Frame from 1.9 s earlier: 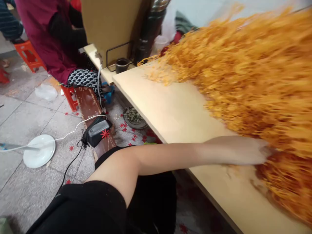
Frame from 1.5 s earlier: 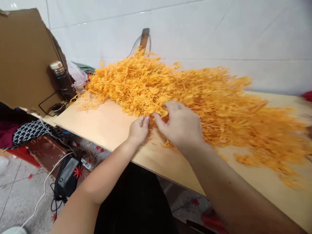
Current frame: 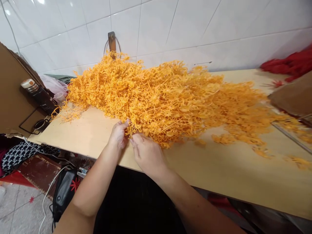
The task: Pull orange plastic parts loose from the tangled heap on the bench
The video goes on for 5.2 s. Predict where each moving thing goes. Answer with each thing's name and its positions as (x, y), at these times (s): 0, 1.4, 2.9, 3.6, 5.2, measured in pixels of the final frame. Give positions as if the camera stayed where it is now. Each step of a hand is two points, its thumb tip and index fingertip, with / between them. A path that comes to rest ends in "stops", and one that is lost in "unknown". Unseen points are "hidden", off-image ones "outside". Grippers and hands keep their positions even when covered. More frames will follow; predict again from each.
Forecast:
right hand: (128, 150)/(127, 153) (137, 136)/(145, 147) (133, 134)/(140, 144) (136, 127)/(137, 125) unknown

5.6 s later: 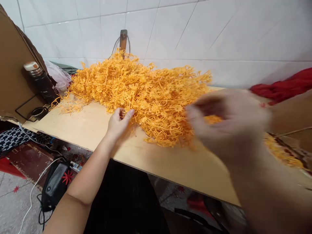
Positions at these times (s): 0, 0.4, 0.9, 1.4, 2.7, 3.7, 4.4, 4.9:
tangled heap of orange plastic sprigs: (156, 98) (155, 99) (157, 99) (159, 97) (165, 95) (164, 96) (162, 97) (163, 99)
thin branched orange plastic stem: hidden hidden hidden (155, 131) (152, 130) (149, 137) (147, 141) (142, 137)
left hand: (132, 111)/(127, 115) (130, 118)/(128, 127) (134, 128)/(132, 141) (133, 124)/(137, 119) (146, 119)/(141, 127) (139, 132)/(142, 139) (145, 142)/(143, 153) (170, 172)/(158, 189)
right hand: (188, 110)/(191, 108) (125, 111)/(134, 120) (129, 112)/(137, 118) (145, 102)/(155, 112) (142, 110)/(146, 117) (135, 118)/(135, 117) (130, 117)/(134, 117) (134, 114)/(140, 117)

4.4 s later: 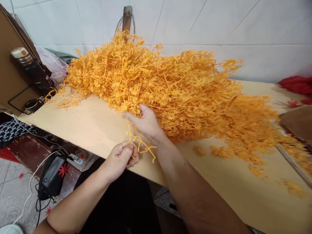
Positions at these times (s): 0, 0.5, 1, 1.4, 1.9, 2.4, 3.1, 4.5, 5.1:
tangled heap of orange plastic sprigs: (163, 91) (165, 93) (165, 91) (165, 87) (165, 88) (165, 88) (164, 90) (170, 88) (171, 88)
thin branched orange plastic stem: (140, 143) (135, 139) (116, 125) (115, 126) (117, 124) (121, 139) hidden hidden hidden
small bunch of orange plastic pieces: hidden hidden hidden hidden hidden hidden (117, 114) (108, 130) (128, 114)
left hand: (138, 145)/(135, 155) (160, 183)/(146, 198) (113, 110)/(117, 106) (133, 105)/(127, 108) (134, 102)/(131, 108) (132, 116)/(127, 125) (124, 102)/(126, 106) (113, 129)/(109, 138) (140, 114)/(136, 114)
right hand: (126, 114)/(131, 113) (131, 111)/(137, 114) (133, 111)/(135, 113) (133, 111)/(136, 113) (132, 110)/(132, 110) (135, 109)/(136, 114) (142, 109)/(146, 112) (140, 105)/(144, 115) (144, 103)/(142, 113)

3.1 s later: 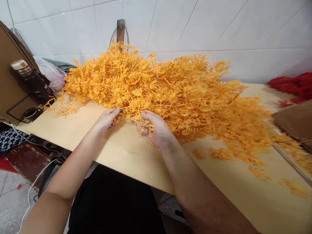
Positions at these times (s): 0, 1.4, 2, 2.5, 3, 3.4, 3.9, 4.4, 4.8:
tangled heap of orange plastic sprigs: (160, 96) (165, 93) (166, 94) (165, 93) (165, 93) (168, 93) (168, 94) (174, 97) (176, 97)
small bunch of orange plastic pieces: (116, 120) (107, 138) (126, 120) (124, 123) (121, 139) (121, 146) (118, 149) (117, 155) (118, 147)
left hand: (122, 108)/(124, 112) (112, 137)/(109, 145) (138, 120)/(135, 120) (134, 121)/(130, 126) (130, 130)/(127, 135) (129, 133)/(128, 137) (125, 138)/(123, 147) (124, 143)/(121, 153) (124, 132)/(124, 142)
right hand: (139, 115)/(144, 117) (138, 111)/(142, 120) (141, 110)/(140, 118) (138, 115)/(138, 120) (132, 115)/(136, 126) (129, 117)/(131, 125) (124, 122)/(124, 123) (120, 124)/(122, 126) (124, 121)/(124, 124)

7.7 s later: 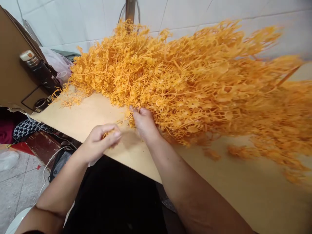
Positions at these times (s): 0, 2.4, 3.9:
tangled heap of orange plastic sprigs: hidden (188, 80) (176, 82)
left hand: (124, 135)/(114, 146) (176, 119)/(178, 115) (125, 130)/(120, 142)

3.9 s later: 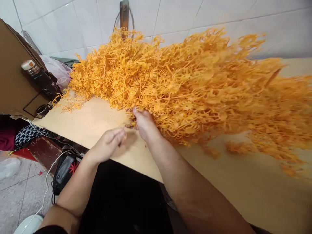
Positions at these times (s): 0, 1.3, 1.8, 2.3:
tangled heap of orange plastic sprigs: (173, 84) (166, 86) (170, 86) (168, 88)
left hand: (127, 133)/(122, 145) (119, 118)/(127, 115) (130, 95)/(128, 94) (127, 112)/(127, 112)
right hand: (130, 106)/(130, 112) (127, 113)/(128, 115) (128, 113)/(126, 116) (133, 102)/(130, 100)

